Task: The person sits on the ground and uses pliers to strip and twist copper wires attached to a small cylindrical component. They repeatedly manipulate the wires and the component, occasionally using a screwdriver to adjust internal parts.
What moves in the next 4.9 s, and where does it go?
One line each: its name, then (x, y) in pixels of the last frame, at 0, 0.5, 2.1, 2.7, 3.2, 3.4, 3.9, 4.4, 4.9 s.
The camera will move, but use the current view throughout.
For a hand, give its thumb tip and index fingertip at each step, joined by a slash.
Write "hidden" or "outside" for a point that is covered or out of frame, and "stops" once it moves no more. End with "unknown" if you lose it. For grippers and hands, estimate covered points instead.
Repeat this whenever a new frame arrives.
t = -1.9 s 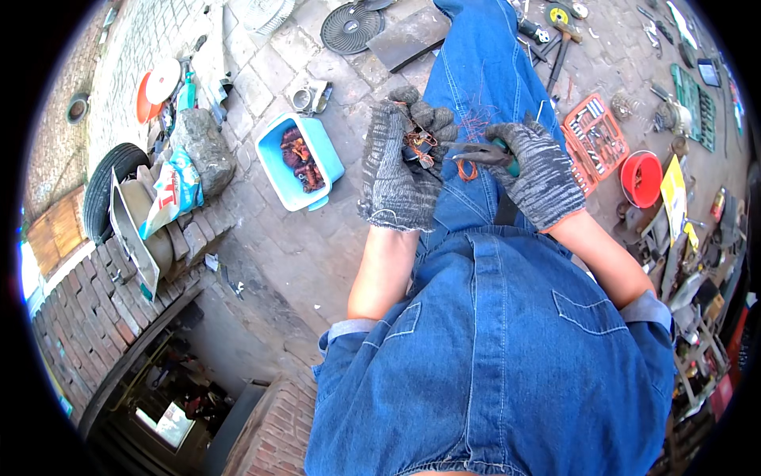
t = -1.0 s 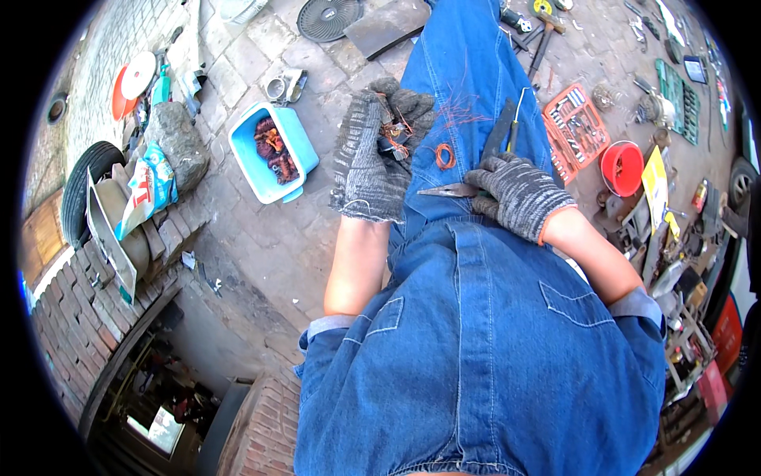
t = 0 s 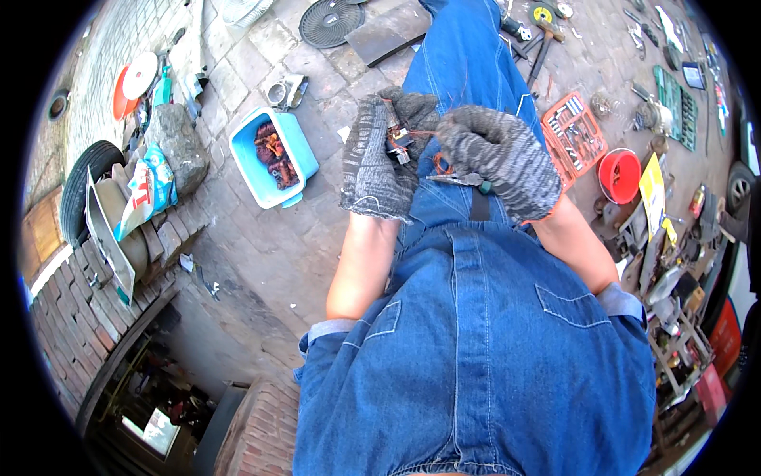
small cylindrical motor armature: (398, 139) (406, 119) (408, 120) (427, 127) (389, 127) (421, 125) (408, 120) stops
left hand: (370, 104)/(394, 95) (436, 115)/(427, 95) (435, 116)/(429, 100) (467, 128)/(453, 111) (432, 121)/(417, 103) (457, 124)/(442, 101) (451, 114)/(439, 105) (452, 113)/(440, 100) (448, 117)/(441, 102)
right hand: (448, 136)/(435, 135) (465, 122)/(457, 115) (491, 96)/(477, 84) (481, 102)/(474, 88) (493, 95)/(488, 81) (482, 105)/(479, 89) (500, 93)/(486, 80) (476, 112)/(475, 91) (469, 133)/(475, 115)

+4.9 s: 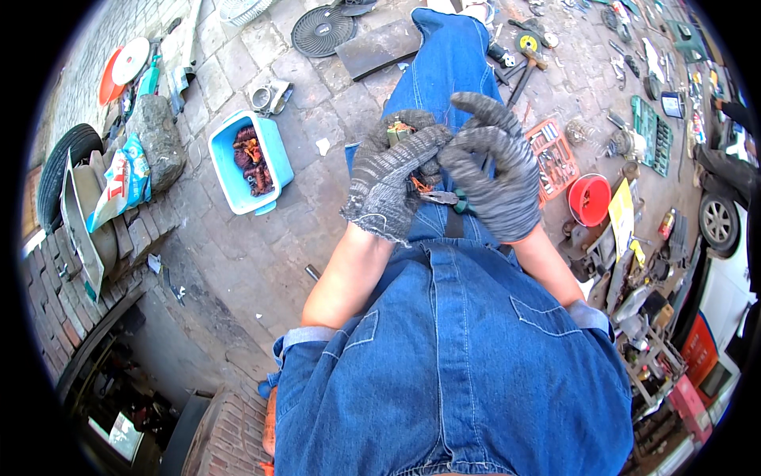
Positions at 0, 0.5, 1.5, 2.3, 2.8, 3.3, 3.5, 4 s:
small cylindrical motor armature: (400, 133) (422, 149) (410, 154) (383, 154) (395, 157) (416, 165) stops
left hand: (436, 135)/(429, 120) (450, 159)/(448, 148) (437, 164)/(429, 150) (380, 118)/(387, 110) (392, 118)/(404, 113) (417, 129)/(428, 123) stops
right hand: (454, 152)/(462, 136) (466, 160)/(457, 142) (442, 154)/(443, 148) (452, 142)/(453, 126) (461, 125)/(453, 118) (458, 126)/(452, 124) (467, 122)/(453, 130) (468, 126)/(449, 128)

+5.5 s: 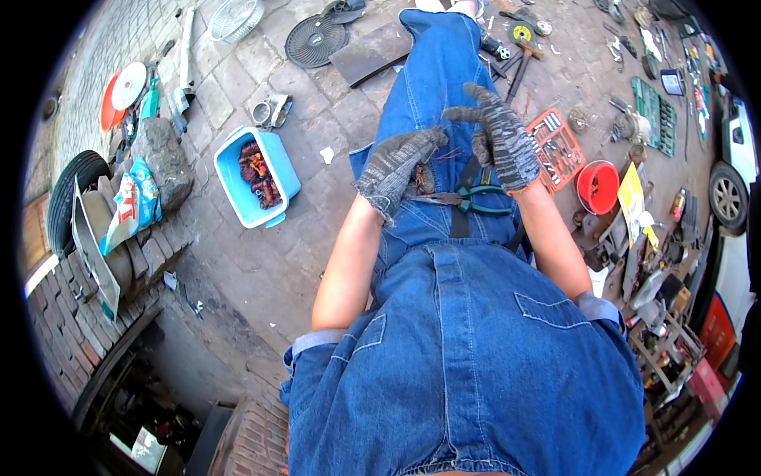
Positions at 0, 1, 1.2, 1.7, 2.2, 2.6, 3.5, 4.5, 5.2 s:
small cylindrical motor armature: hidden (409, 129) (412, 135) (408, 138) (412, 145) (416, 138) (286, 157) (366, 225) (343, 243)
left hand: (429, 138)/(440, 140) (404, 134)/(412, 119) (413, 139)/(415, 118) (415, 153)/(403, 113) (417, 170)/(400, 122) (421, 159)/(406, 114) (291, 156)/(288, 149) (387, 223)/(382, 206) (367, 234)/(360, 204)
right hand: (483, 102)/(464, 91) (418, 161)/(410, 160) (420, 168)/(416, 153) (422, 176)/(421, 182) (431, 175)/(420, 189) (433, 171)/(421, 182) (434, 204)/(428, 217) (420, 213)/(414, 217) (412, 216)/(411, 230)

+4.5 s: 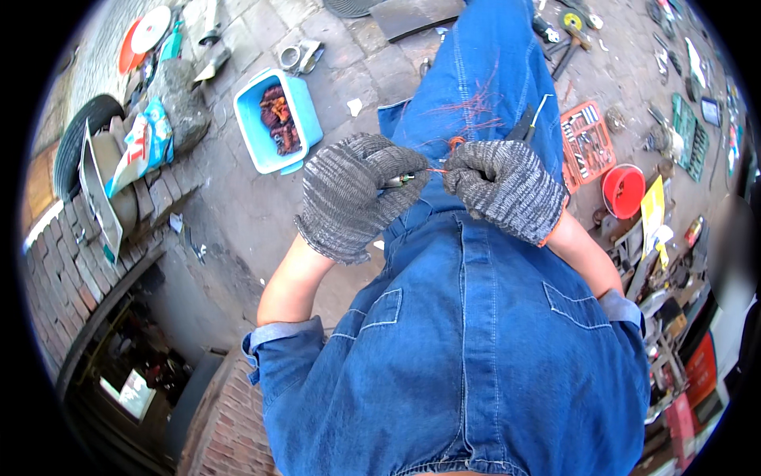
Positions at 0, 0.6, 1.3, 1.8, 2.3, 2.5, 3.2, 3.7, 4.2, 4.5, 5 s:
small cylindrical motor armature: (397, 181) (371, 197) (349, 175) hidden hidden hidden hidden hidden hidden hidden (349, 149)
thin copper wire strands: (436, 170) (422, 171) (400, 147) (403, 138) (442, 150) (469, 164) (480, 108) stops
left hand: (420, 183)/(418, 163) (399, 190)/(398, 156) (381, 172)/(379, 158) (382, 164)/(388, 158) (428, 166)/(431, 162) (451, 177)/(448, 168) (420, 113)/(421, 113) (373, 121)/(385, 121) (369, 126)/(382, 126) (342, 133)/(358, 129) (313, 134)/(355, 118)
right hand: (457, 178)/(450, 180) (451, 178)/(447, 194) (429, 148)/(416, 122) (509, 75)/(501, 54) (463, 135)/(458, 124) (496, 149)/(491, 143) (497, 102)/(500, 93) (507, 92)/(510, 79) (506, 97)/(511, 87) (506, 93)/(519, 72) (518, 89)/(523, 79)

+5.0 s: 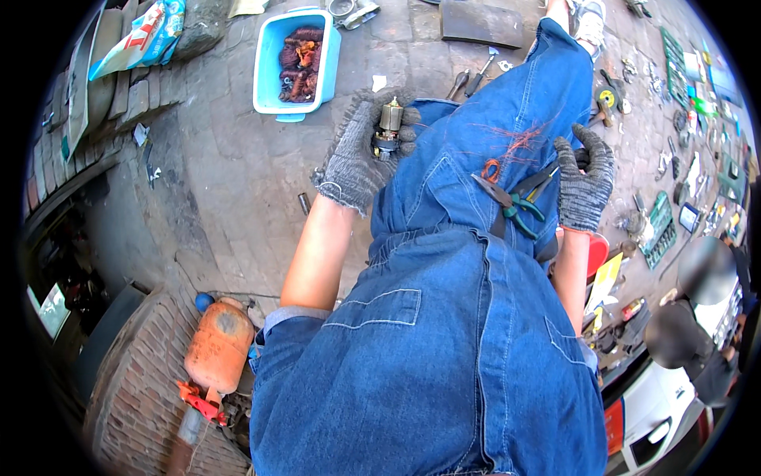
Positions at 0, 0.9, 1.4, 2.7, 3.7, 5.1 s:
small cylindrical motor armature: (389, 124) (464, 155) (401, 106) (470, 143) (472, 185) hidden
left hand: (361, 92)/(406, 96) (462, 177)/(473, 128) (413, 110)/(417, 90) (501, 148)/(498, 142) (497, 210)/(503, 194) (487, 187)/(505, 175)
right hand: (563, 144)/(570, 138) (497, 183)/(488, 171) (587, 185)/(569, 174) (532, 160)/(523, 141) (502, 210)/(490, 203) (508, 199)/(497, 198)

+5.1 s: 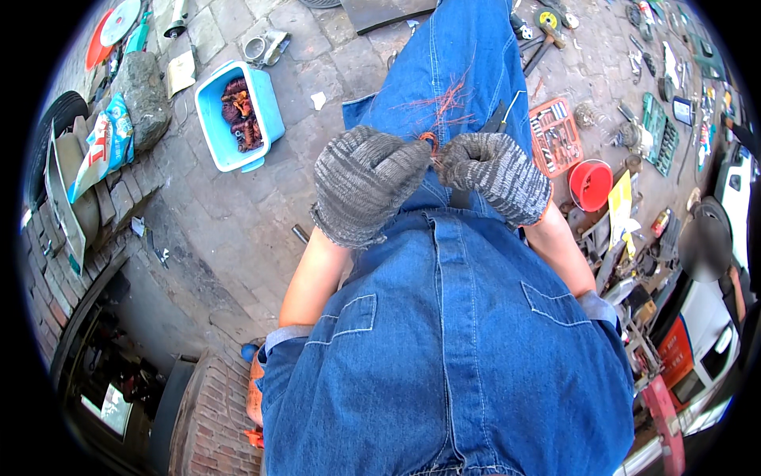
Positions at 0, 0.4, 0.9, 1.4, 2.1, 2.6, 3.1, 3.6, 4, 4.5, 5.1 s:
small cylindrical motor armature: hidden (394, 166) (413, 137) (426, 117) (416, 121) (398, 127) (394, 141) (404, 136) (410, 132) (415, 126) (411, 118)
left hand: (418, 166)/(426, 147) (409, 155)/(417, 130) (418, 154)/(420, 138) (441, 118)/(428, 99) (444, 132)/(425, 103) (431, 130)/(420, 106) (349, 99)/(419, 108) (350, 98)/(428, 102) (366, 102)/(424, 96) (403, 114)/(420, 96) (416, 128)/(411, 97)
right hand: (449, 168)/(439, 171) (451, 169)/(444, 172) (456, 162)/(452, 157) (501, 117)/(502, 109) (466, 125)/(454, 103) (461, 124)/(449, 103) (464, 121)/(470, 108) (474, 115)/(482, 97) (446, 139)/(438, 136) (427, 154)/(427, 144) (439, 143)/(442, 141)

